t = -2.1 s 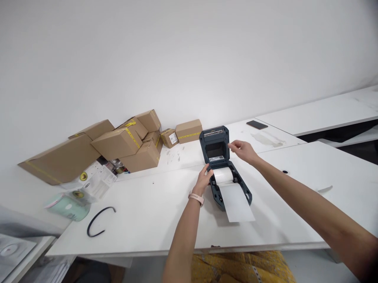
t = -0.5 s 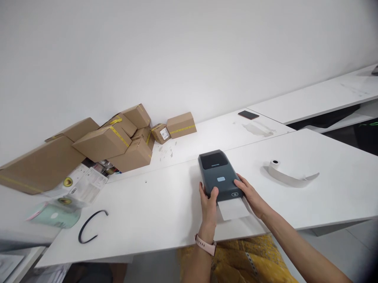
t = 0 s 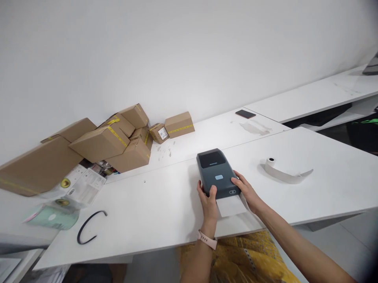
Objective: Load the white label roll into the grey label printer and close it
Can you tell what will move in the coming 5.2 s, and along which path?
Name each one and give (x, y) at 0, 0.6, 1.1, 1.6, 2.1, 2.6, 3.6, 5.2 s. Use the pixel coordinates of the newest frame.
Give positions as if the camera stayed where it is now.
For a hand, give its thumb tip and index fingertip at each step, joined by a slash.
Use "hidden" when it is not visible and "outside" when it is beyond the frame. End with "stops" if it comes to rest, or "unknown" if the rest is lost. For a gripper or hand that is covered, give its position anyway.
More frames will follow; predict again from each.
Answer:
grey label printer: (217, 174) (220, 175) (219, 174) (219, 174) (216, 172) (215, 173) (217, 170) (212, 163)
left hand: (212, 186)/(200, 180) (217, 192)/(205, 178) (221, 190)/(202, 175) (221, 191)/(201, 179) (216, 195)/(202, 182) unknown
right hand: (232, 176)/(231, 171) (245, 203)/(236, 213) (232, 207)/(235, 226) (256, 195)/(252, 207) (226, 186)/(219, 178) (223, 184)/(218, 177) (230, 168)/(227, 153) (215, 172)/(203, 163)

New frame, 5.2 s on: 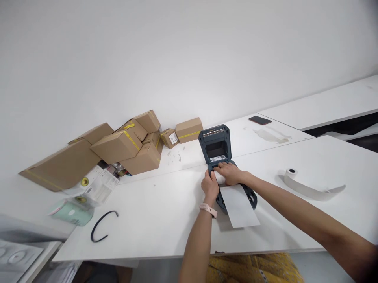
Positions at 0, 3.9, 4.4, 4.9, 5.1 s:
large white label roll: (220, 177) (268, 167) stops
small white paper roll: (291, 175) (228, 178) stops
left hand: (212, 172)/(210, 170) (217, 171)/(210, 169) (218, 174)/(208, 170) (235, 213)/(239, 209) (234, 210)/(239, 209)
right hand: (227, 181)/(215, 171) (216, 175)/(214, 170) (236, 192)/(227, 192) (247, 211)/(238, 207) (248, 211)/(240, 206)

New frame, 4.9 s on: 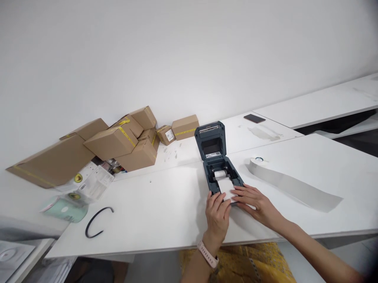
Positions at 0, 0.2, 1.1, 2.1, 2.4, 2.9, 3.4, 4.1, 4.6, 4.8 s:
grey label printer: (217, 167) (217, 167) (225, 175) stops
left hand: (227, 205)/(232, 201) (226, 203)/(231, 202) (226, 203)/(233, 203) (218, 198)/(211, 188) (232, 206)/(233, 202) (219, 198)/(218, 198) (227, 186)/(227, 183) (234, 200)/(240, 203) (233, 209)/(240, 209) (235, 211)/(241, 210)
right hand: (239, 203)/(231, 199) (239, 203)/(233, 199) (235, 170)/(226, 163) (238, 186)/(236, 185) (239, 182)/(235, 174) (235, 173)/(228, 171) (229, 163)/(222, 165) (229, 171)/(221, 171) (230, 182)/(223, 179) (232, 184)/(228, 177)

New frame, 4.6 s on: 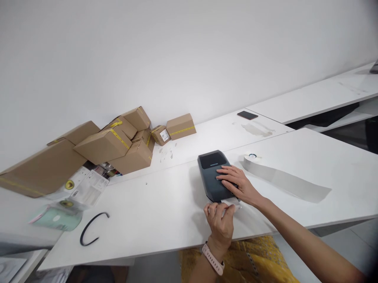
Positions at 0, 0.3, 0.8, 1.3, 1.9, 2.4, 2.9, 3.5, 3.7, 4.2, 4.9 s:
grey label printer: (218, 176) (218, 176) (219, 175) (218, 176) (218, 177) (218, 175) (218, 176) (217, 175) (217, 176) (218, 175) (213, 165)
left hand: (228, 208)/(235, 207) (230, 209)/(235, 208) (216, 186)/(208, 177) unknown
right hand: (224, 181)/(217, 179) (226, 183)/(222, 176) (229, 180)/(233, 172) (230, 182)/(231, 170) (230, 188)/(221, 180) (234, 185)/(222, 180) (233, 185)/(222, 180) (225, 188)/(220, 180) (229, 190)/(222, 178) (229, 158)/(225, 145) (216, 125)/(220, 121)

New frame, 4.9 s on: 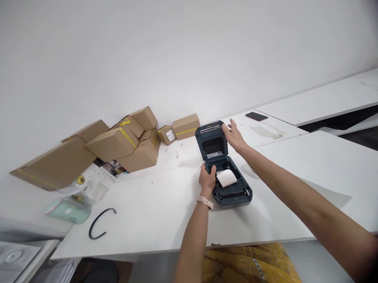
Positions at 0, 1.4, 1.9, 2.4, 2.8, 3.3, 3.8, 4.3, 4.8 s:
large white label roll: (263, 162) (263, 162) (263, 162) (263, 162) (263, 162) (263, 162) (246, 165) (248, 169) (269, 177)
small white paper roll: (226, 177) (315, 152) (294, 169) (270, 166) (263, 168) (261, 170) stops
right hand: (225, 126)/(229, 123) (344, 130)/(310, 145) (295, 159)/(301, 160) (268, 168)/(263, 165) (262, 172)/(253, 164) (268, 172)/(254, 160) (253, 173)/(239, 163) (254, 179)/(242, 167) (282, 189)/(252, 165)

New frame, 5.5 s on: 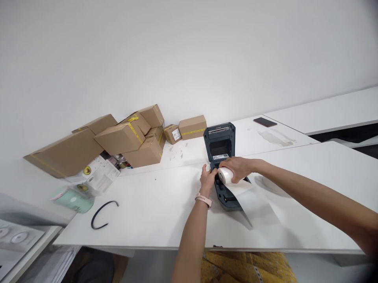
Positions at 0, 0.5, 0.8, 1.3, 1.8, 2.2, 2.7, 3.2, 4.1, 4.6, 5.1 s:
grey label printer: (225, 168) (226, 168) (226, 169) (226, 168) (226, 168) (226, 167) (226, 167) (229, 167) (236, 179) stops
left hand: (216, 169)/(206, 165) (217, 169)/(207, 165) (217, 169)/(211, 164) (217, 168)/(212, 167) (230, 192)/(218, 184) (237, 200)/(221, 185) stops
right hand: (235, 182)/(222, 170) (228, 183)/(219, 170) (227, 182)/(218, 168) (227, 182)/(217, 169) (240, 196)/(230, 188) (245, 212)/(235, 197) (244, 212)/(234, 199) (233, 118)/(227, 117) (256, 197)/(249, 183) (251, 183)/(252, 175) (251, 182)/(249, 175)

